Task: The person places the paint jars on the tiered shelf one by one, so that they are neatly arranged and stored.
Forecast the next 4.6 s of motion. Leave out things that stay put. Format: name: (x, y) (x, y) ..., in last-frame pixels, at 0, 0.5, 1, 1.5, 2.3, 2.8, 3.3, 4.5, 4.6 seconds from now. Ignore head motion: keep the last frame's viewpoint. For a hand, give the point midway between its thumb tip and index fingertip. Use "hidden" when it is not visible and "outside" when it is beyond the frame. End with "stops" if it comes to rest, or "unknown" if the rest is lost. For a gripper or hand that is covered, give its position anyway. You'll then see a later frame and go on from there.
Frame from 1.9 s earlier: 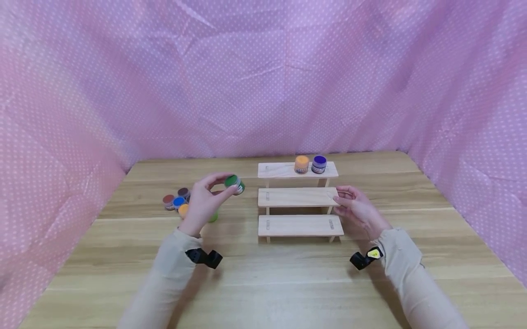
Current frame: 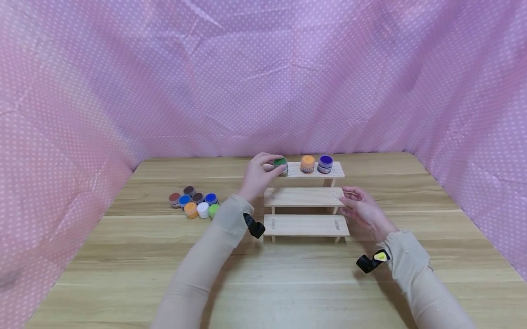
dark green paint jar: (281, 167) (286, 166) (290, 165) stops
left hand: (283, 162) (290, 164) (293, 164) (294, 164) (295, 162) (289, 157) (277, 162) (230, 184) (228, 187)

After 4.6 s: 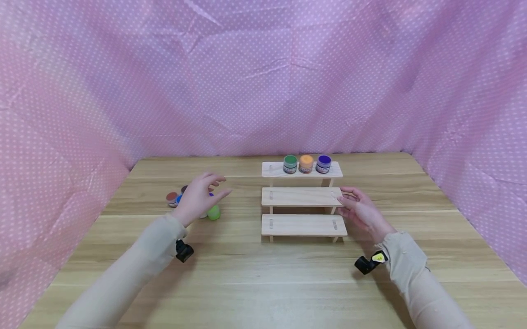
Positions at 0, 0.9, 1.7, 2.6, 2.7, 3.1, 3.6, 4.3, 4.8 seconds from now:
lime green paint jar: (214, 213) (214, 213) (213, 212) (219, 219) stops
left hand: (226, 187) (213, 206) (211, 213) (218, 216) stops

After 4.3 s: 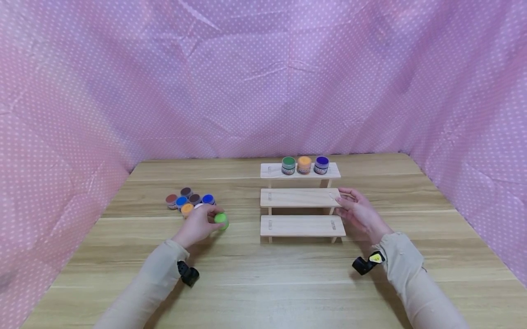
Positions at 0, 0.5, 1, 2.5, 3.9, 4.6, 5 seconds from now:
lime green paint jar: (221, 221) (221, 220) (222, 213) (246, 170) (270, 168) stops
left hand: (221, 221) (221, 219) (220, 211) (244, 167) (271, 164) stops

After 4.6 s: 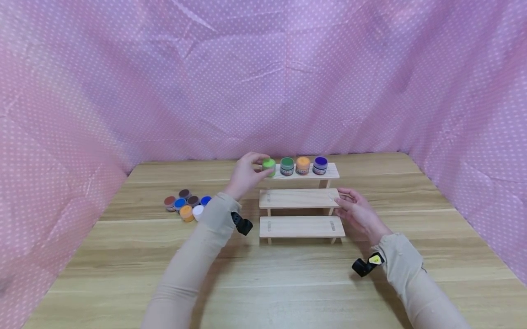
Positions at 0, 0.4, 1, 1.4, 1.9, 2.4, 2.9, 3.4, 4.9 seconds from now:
left hand: (270, 165) (266, 164) (246, 165) (225, 172) (200, 177) (183, 188) (180, 199) (185, 209) (189, 217)

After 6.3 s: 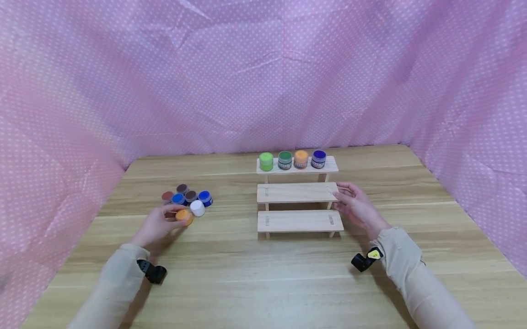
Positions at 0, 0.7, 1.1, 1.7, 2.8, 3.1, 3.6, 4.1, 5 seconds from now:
orange paint jar: (184, 218) (180, 212) (186, 206) (211, 199) (260, 194) (277, 194) (301, 193) (315, 188) (320, 188)
left hand: (183, 216) (178, 211) (183, 204) (209, 197) (260, 192) (278, 192) (304, 191) (319, 186) (325, 186)

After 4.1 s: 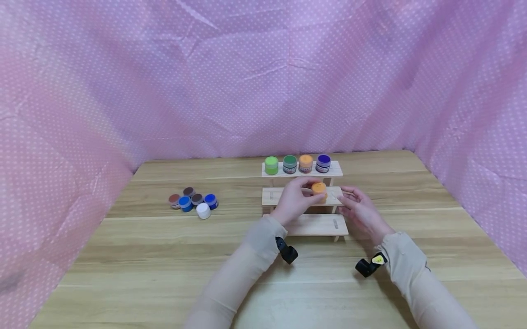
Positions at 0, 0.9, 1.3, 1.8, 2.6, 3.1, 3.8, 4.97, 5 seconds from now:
left hand: (323, 190) (330, 190) (331, 190) (331, 190) (308, 195) (297, 199) (285, 204) (238, 207) (236, 207)

